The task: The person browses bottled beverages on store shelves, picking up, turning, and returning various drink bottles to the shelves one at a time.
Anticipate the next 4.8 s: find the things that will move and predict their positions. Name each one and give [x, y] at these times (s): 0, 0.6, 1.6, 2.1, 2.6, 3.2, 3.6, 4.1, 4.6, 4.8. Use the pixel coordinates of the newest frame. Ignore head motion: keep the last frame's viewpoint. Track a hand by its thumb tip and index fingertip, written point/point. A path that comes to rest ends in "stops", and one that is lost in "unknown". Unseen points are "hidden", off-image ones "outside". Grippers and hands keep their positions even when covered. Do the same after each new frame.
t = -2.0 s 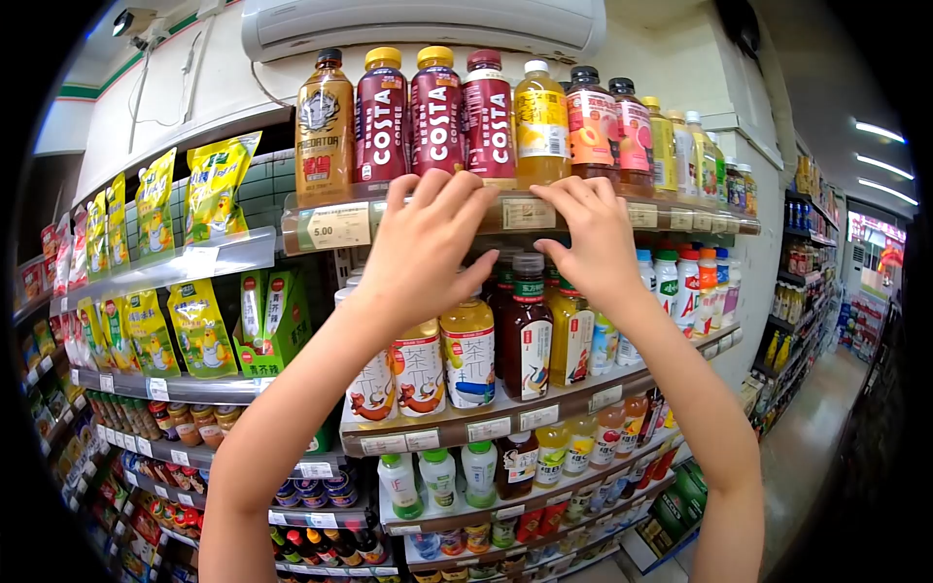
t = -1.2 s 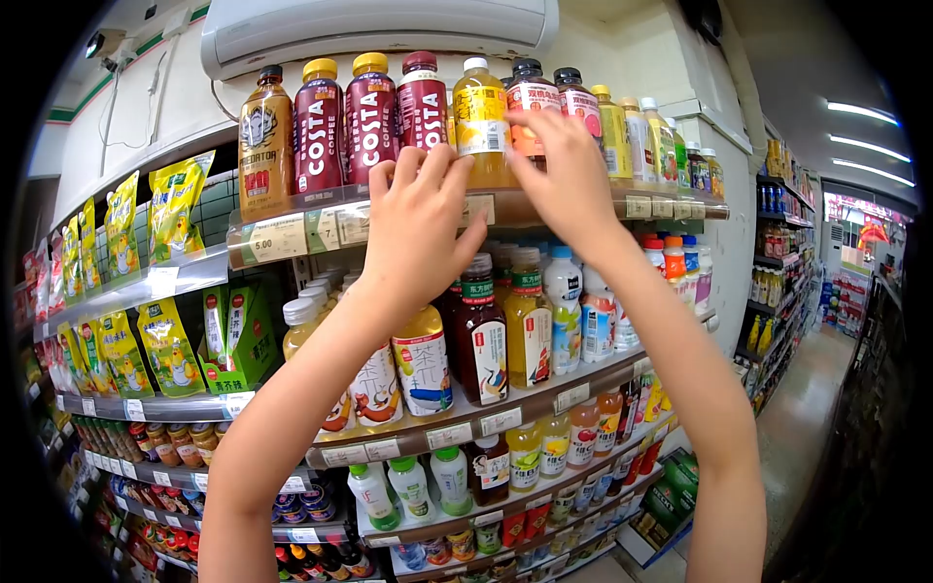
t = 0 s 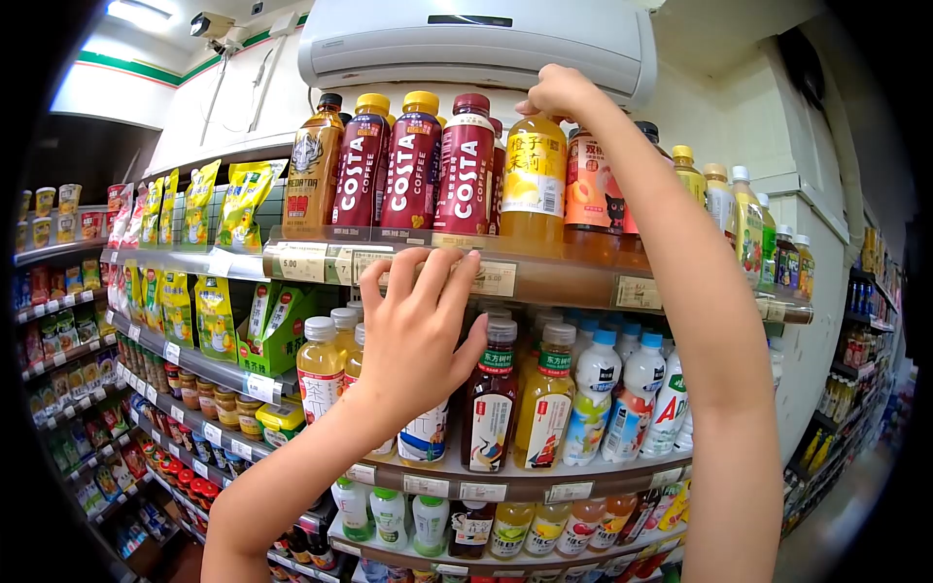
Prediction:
yellow orange-jasmine drink bottle with white cap: [535, 175] [528, 175] [542, 193] [521, 436] [481, 493] [483, 504] [488, 535] [509, 545] [510, 555] [505, 554]
left hand: [471, 319]/[471, 258] [476, 324]/[474, 262] [522, 294]/[501, 239] [501, 529]/[500, 468] [471, 562]/[474, 514] [475, 568]/[473, 526] [426, 579]/[462, 551] outside/[492, 569] outside/[492, 574] outside/[491, 566]
right hand: [514, 109]/[542, 104] [508, 111]/[536, 111] [564, 51]/[544, 61] [551, 319]/[538, 290] [502, 482]/[487, 444] [508, 523]/[485, 488] [544, 468]/[491, 457] [565, 468]/[506, 474] [579, 489]/[509, 493] [549, 524]/[494, 510]

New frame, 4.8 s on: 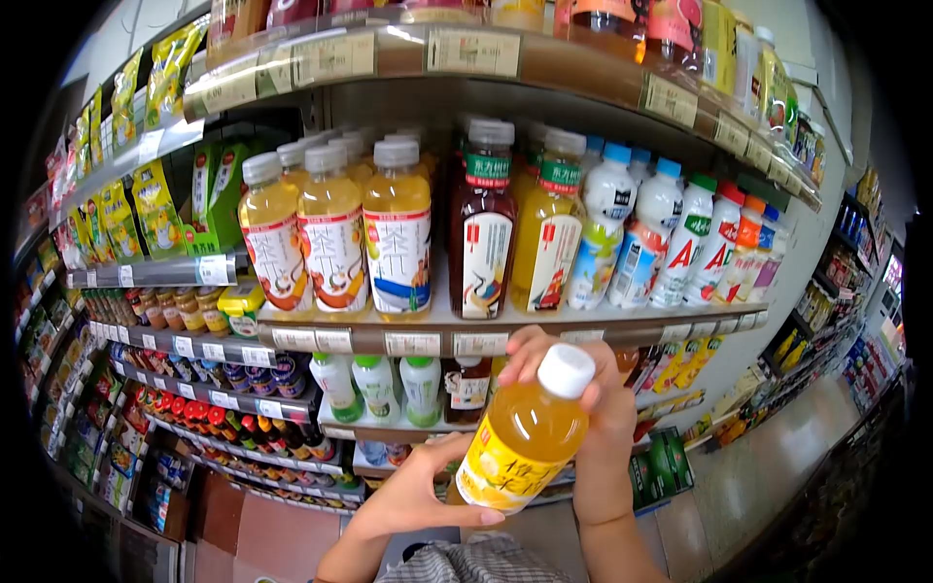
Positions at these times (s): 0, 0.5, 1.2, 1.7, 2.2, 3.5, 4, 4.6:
yellow orange-jasmine drink bottle with white cap: [525, 434] [502, 401] [495, 420] [490, 432] [502, 431] [485, 430] [485, 427] [499, 461]
left hand: [503, 519]/[506, 448] [526, 460]/[472, 393] [502, 486]/[494, 421] [466, 484]/[489, 426] [513, 508]/[497, 430] [504, 492]/[492, 430] [506, 488]/[484, 427] [481, 532]/[509, 459]
right hand: [603, 398]/[512, 376] [495, 387]/[493, 332] [488, 332]/[468, 329] [519, 310]/[466, 332] [559, 314]/[487, 324] [469, 352]/[463, 348] [503, 379]/[469, 345] [526, 407]/[466, 376]

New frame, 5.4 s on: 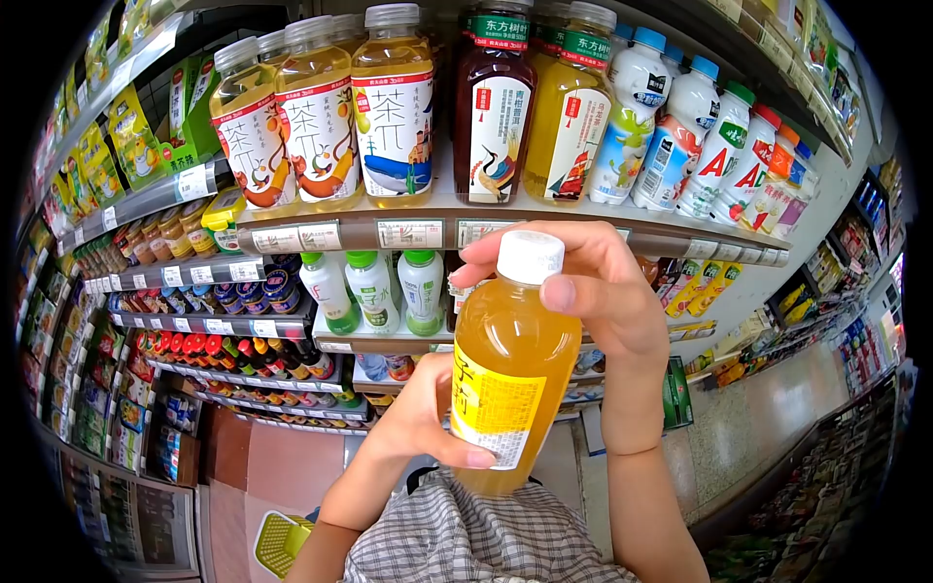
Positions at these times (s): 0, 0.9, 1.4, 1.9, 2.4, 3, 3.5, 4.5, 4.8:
yellow orange-jasmine drink bottle with white cap: [510, 372] [487, 321] [504, 284] [587, 315] [595, 312] hidden hidden hidden hidden
left hand: [491, 459]/[518, 363] [509, 375]/[449, 304] [524, 355]/[444, 278] [545, 375]/[481, 294] [530, 355]/[463, 296] [603, 239]/[659, 15] unknown
right hand: [547, 290]/[474, 253] [488, 287]/[528, 246] [530, 214]/[542, 170] [732, 355]/[701, 259] [719, 291]/[708, 197] unknown

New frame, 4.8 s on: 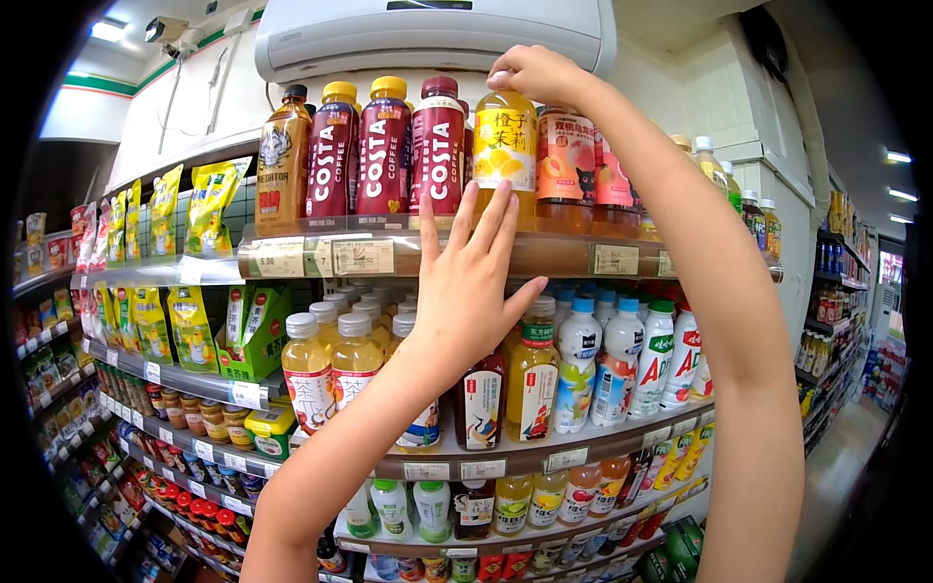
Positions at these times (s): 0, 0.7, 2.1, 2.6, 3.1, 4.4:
yellow orange-jasmine drink bottle with white cap: [504, 153] [498, 155] [527, 142] [527, 142] [527, 142] hidden
peach oolong tea bottle with black cap: [564, 160] [564, 160] [563, 155] [578, 147] [697, 243] [550, 488]
left hand: [538, 276]/[508, 199] [534, 278]/[508, 195] [587, 281]/[576, 197] [578, 199]/[541, 125] [665, 296]/[652, 191] [564, 501]/[553, 473]
right hand: [487, 81]/[494, 78] [484, 89]/[491, 85] [540, 85]/[559, 85] [592, 97]/[610, 58] [747, 209]/[774, 155] [553, 557]/[580, 489]

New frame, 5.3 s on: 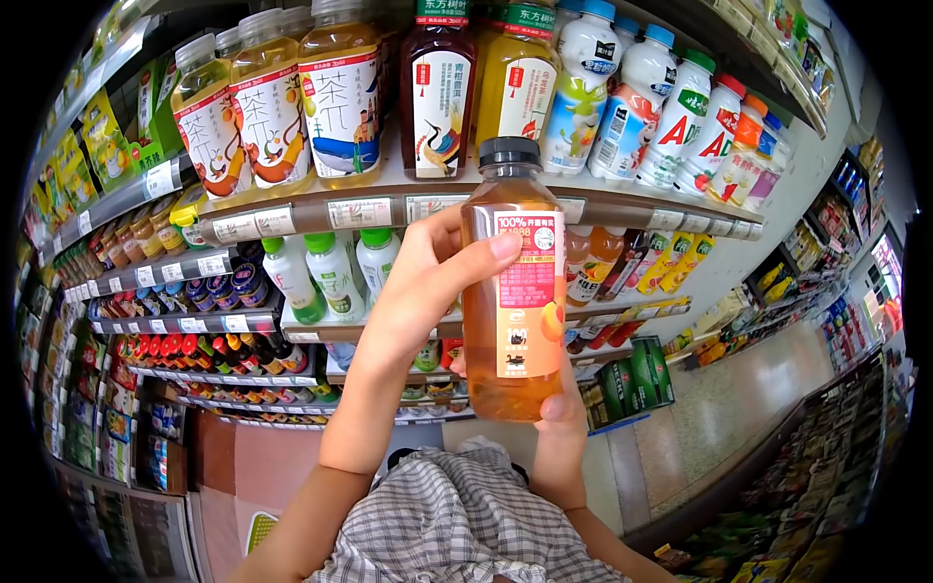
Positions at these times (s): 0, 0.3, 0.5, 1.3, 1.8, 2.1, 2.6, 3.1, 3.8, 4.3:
peach oolong tea bottle with black cap: [515, 284] [509, 285] [512, 287] [495, 293] [470, 324] [492, 339] [495, 342] [493, 353] [438, 323] [442, 310]
left hand: [517, 237]/[512, 218] [519, 248]/[507, 223] [522, 250]/[509, 224] [548, 291]/[510, 234] [523, 363]/[509, 276] [540, 353]/[516, 287] [535, 397]/[488, 289] [541, 391]/[492, 304] [451, 339]/[462, 262] [464, 270]/[475, 237]
right hand: [537, 407]/[488, 308] [503, 398]/[517, 292] [509, 398]/[524, 290] [469, 375]/[529, 291] [460, 374]/[509, 286] [505, 414]/[578, 289] [472, 384]/[508, 308] [470, 400]/[512, 324] [480, 401]/[512, 256] [441, 408]/[443, 311]

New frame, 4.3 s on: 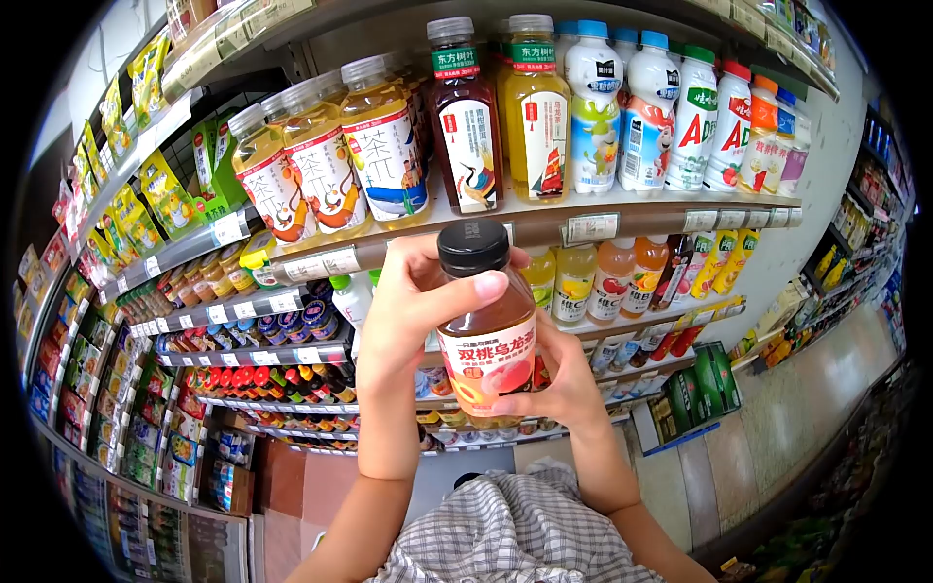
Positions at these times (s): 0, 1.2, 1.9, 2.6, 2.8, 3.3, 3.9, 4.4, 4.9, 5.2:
peach oolong tea bottle with black cap: [485, 324] [624, 205] hidden hidden hidden hidden outside outside outside outside
left hand: [492, 286]/[507, 259] [676, 183]/[613, 98] unknown
right hand: [490, 409]/[492, 327] [563, 262]/[672, 194] unknown

